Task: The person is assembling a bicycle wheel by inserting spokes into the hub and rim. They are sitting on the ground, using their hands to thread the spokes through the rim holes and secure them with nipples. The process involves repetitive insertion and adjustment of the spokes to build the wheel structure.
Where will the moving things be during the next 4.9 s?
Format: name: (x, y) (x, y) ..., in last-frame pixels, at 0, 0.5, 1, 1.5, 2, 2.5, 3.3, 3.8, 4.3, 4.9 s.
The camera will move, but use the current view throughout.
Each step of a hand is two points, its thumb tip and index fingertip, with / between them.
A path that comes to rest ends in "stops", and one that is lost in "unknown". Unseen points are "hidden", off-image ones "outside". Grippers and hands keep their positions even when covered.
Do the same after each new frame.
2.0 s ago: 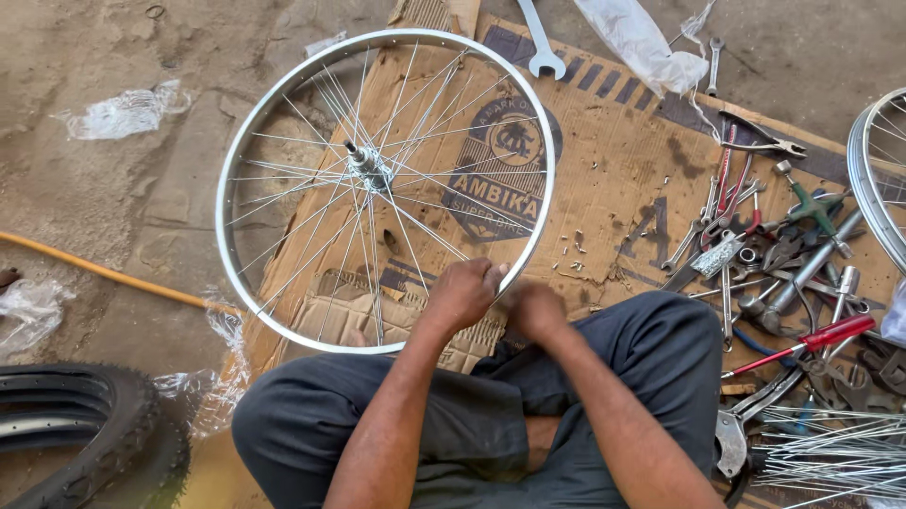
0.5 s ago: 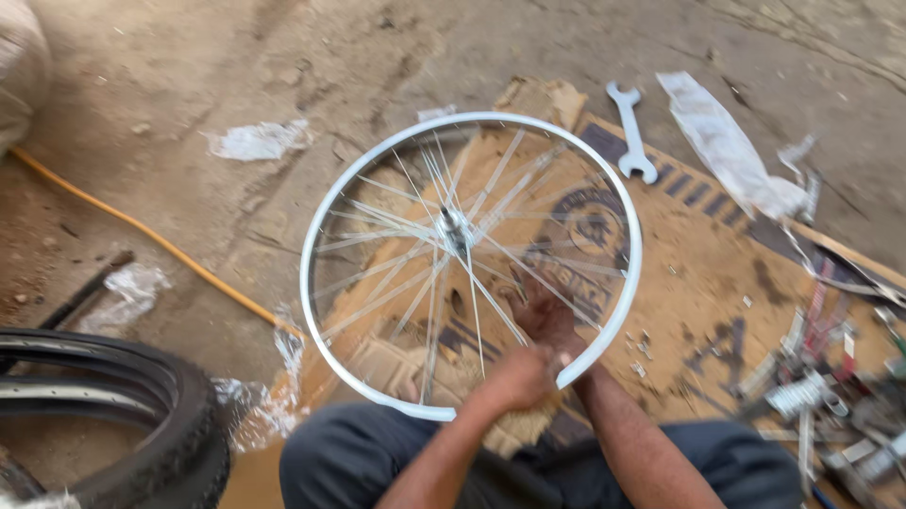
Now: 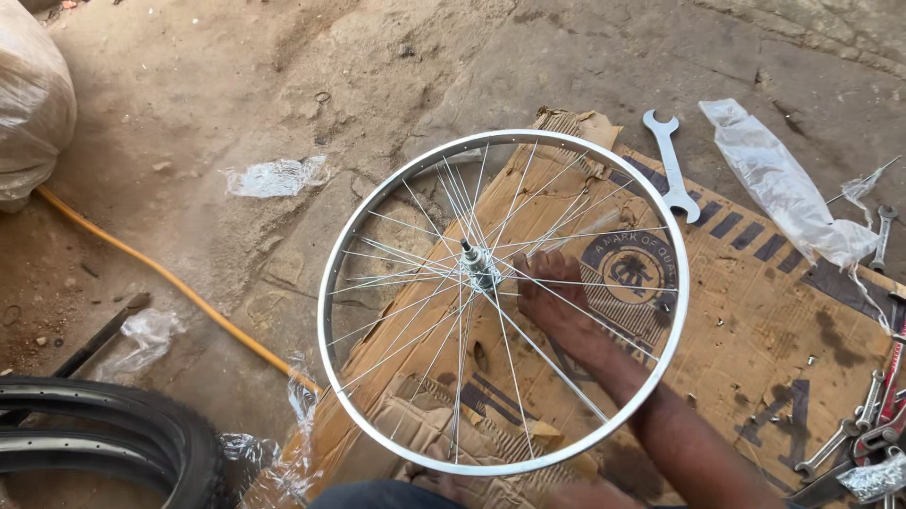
silver spoked bicycle wheel: (501, 300) (523, 259) (492, 221) (538, 342) (513, 318) (516, 322) (524, 311) (527, 312) (522, 312) (521, 307)
left hand: (585, 423)/(571, 407) (554, 374)/(533, 350) (520, 379)/(505, 326) (482, 396)/(505, 317) (525, 347)/(517, 310) (519, 352)/(506, 344) (521, 354)/(508, 344) (513, 350)/(507, 345) (519, 357)/(505, 342) (530, 365)/(504, 352)
right hand: (524, 282)/(518, 255) (555, 233)/(562, 234) (621, 252)/(653, 268) (605, 320)/(620, 319) (592, 240)/(601, 242) (579, 352)/(592, 338) (546, 384)/(546, 373) (545, 309)/(547, 315) (579, 399)/(577, 410) (557, 391)/(558, 368)

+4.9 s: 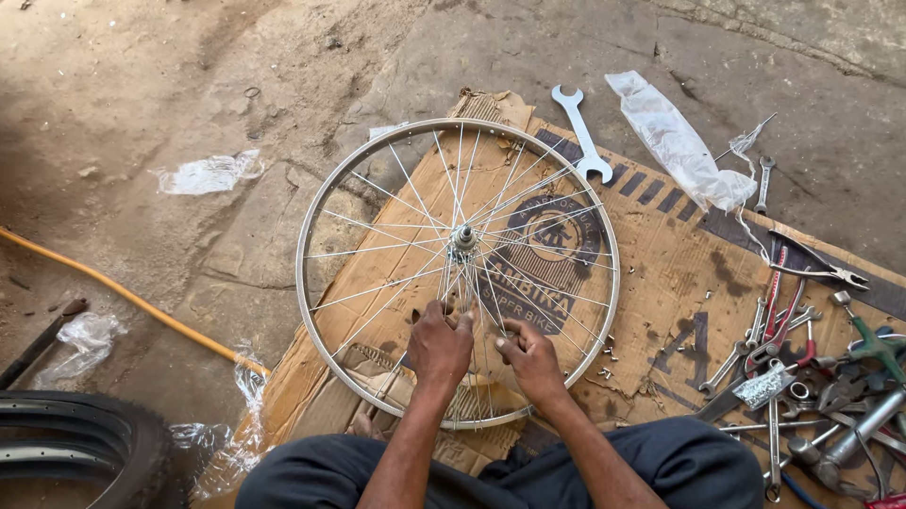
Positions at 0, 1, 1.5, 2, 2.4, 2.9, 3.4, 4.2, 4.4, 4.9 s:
left hand: (468, 318)/(446, 311) (464, 320)/(444, 294) (451, 323)/(442, 304) (456, 323)/(446, 306) (456, 327)/(444, 310) (454, 324)/(442, 322) (480, 324)/(480, 328) (479, 309)/(463, 298) (491, 324)/(481, 316) (486, 391)/(476, 388)
right hand: (499, 342)/(501, 323) (489, 350)/(490, 345) (490, 352)/(490, 348) (479, 345)/(479, 346) (470, 311)/(470, 316) (481, 320)/(483, 322) (483, 328)/(483, 327) (516, 341)/(503, 347) (493, 362)/(487, 365) (521, 385)/(525, 372)

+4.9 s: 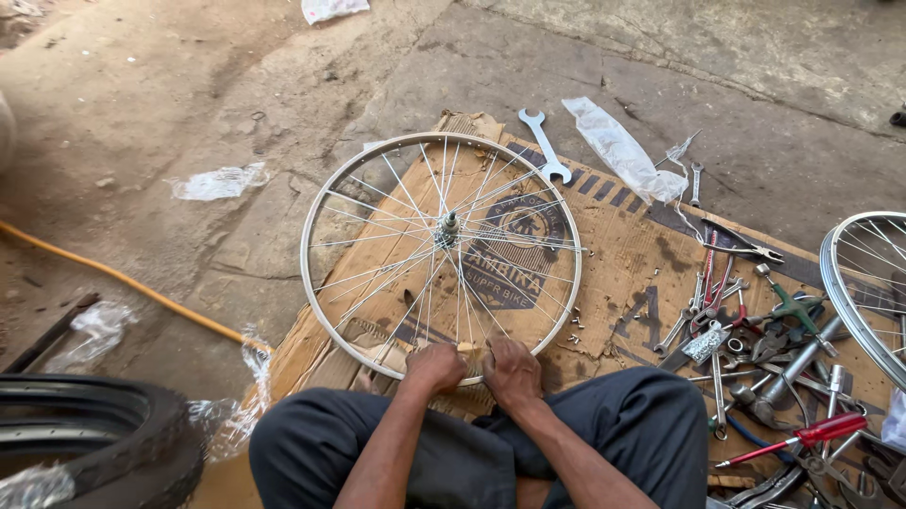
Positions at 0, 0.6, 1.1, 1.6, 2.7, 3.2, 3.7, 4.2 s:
silver spoked bicycle wheel: (442, 254) (418, 269) (417, 257) (412, 254) stops
left hand: (459, 360)/(451, 362) (468, 365)/(460, 375) (474, 333)/(463, 338) (476, 329)/(470, 322) stops
right hand: (489, 353)/(492, 342) (504, 328)/(503, 325) (508, 303)/(512, 292) (539, 343)/(532, 336) (509, 353)/(508, 342) (496, 352)/(497, 347) (487, 351)/(491, 350) (483, 354)/(496, 352)

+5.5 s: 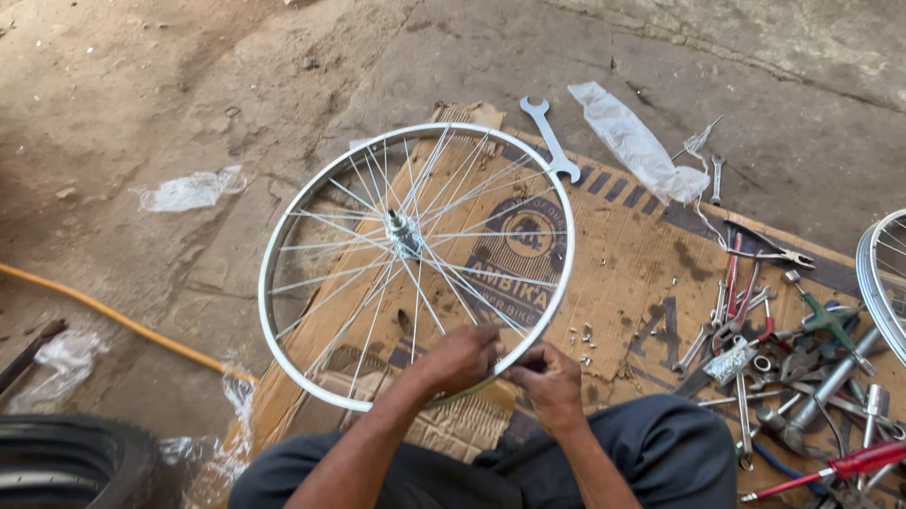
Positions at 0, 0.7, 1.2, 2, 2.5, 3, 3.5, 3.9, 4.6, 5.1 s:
silver spoked bicycle wheel: (416, 264) (413, 261) (412, 266) (414, 259) (415, 271) (406, 279) (412, 265) stops
left hand: (501, 342)/(500, 334) (506, 349)/(496, 354) (506, 346)/(493, 355) (498, 352)/(490, 354) (482, 369)/(466, 374) (484, 366)/(481, 366) (514, 350)/(507, 355) stops
right hand: (507, 370)/(514, 361) (509, 370)/(513, 360) (509, 371)/(512, 361) (507, 369)/(512, 363) (530, 383)/(532, 376) (549, 371)/(542, 360) (532, 370)/(529, 361) (522, 368)/(526, 365) stops

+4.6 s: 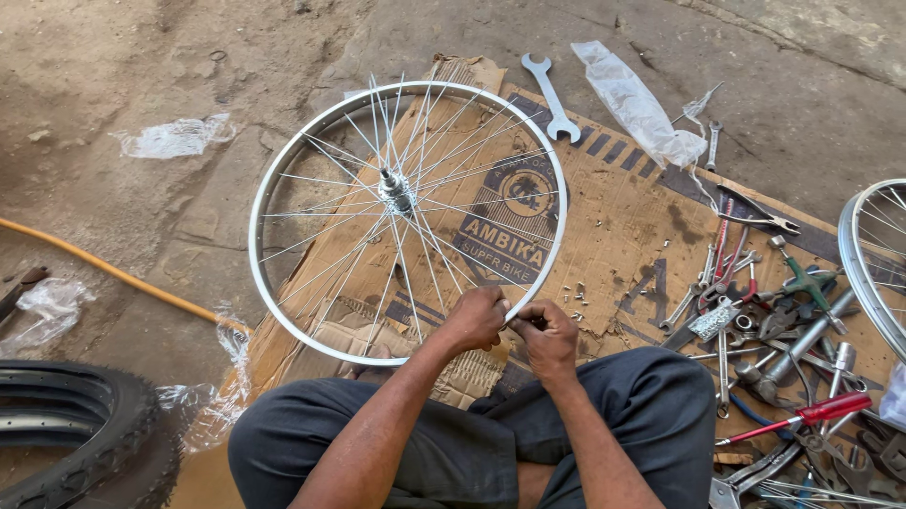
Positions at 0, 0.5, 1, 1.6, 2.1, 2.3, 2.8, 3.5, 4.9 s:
silver spoked bicycle wheel: (408, 222) (407, 225) (407, 223) (405, 223) (408, 224) (409, 222) (410, 221) (401, 229) (388, 230)
left hand: (506, 300)/(504, 312) (507, 299)/(504, 312) (506, 304)/(496, 314) (504, 305)/(496, 314) (504, 305)/(494, 312) (502, 307)/(498, 312) (502, 305)/(499, 315) (431, 348)/(426, 345) (397, 238)/(401, 239)
right hand: (514, 319)/(521, 315) (512, 318)/(516, 313) (509, 324)/(511, 320) (510, 325)/(511, 323) (510, 322)/(510, 320) (512, 323)/(512, 320) (511, 322)/(511, 318) (526, 320)/(523, 318) (400, 187)/(399, 178)

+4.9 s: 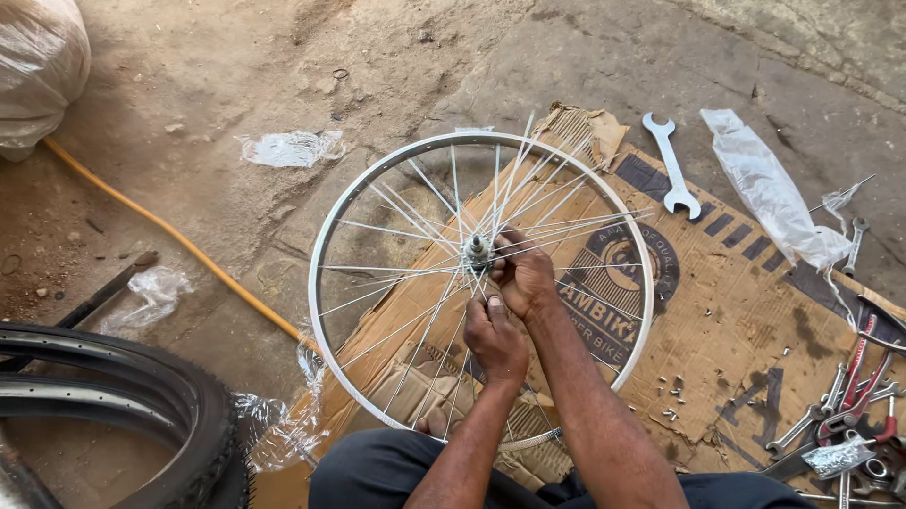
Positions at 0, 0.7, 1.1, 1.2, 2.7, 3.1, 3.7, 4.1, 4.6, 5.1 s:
silver spoked bicycle wheel: (481, 286) (476, 291) (464, 287) (455, 287) (459, 293) (457, 297) (462, 287) (470, 285) stops
left hand: (494, 300)/(496, 300) (489, 299)/(494, 297) (509, 319)/(506, 306) (499, 316)/(504, 306) (558, 390)/(543, 371) (554, 388)/(544, 369) (557, 381)/(546, 370) (560, 381)/(546, 372) stops
right hand: (501, 241)/(501, 230) (543, 233)/(555, 234) (607, 433)/(613, 429) (640, 422)/(641, 420) (613, 393)/(610, 386) (626, 379)/(614, 371) (633, 410)/(628, 402) (593, 412)/(587, 402) (571, 412)/(577, 402) (569, 412)/(575, 411)

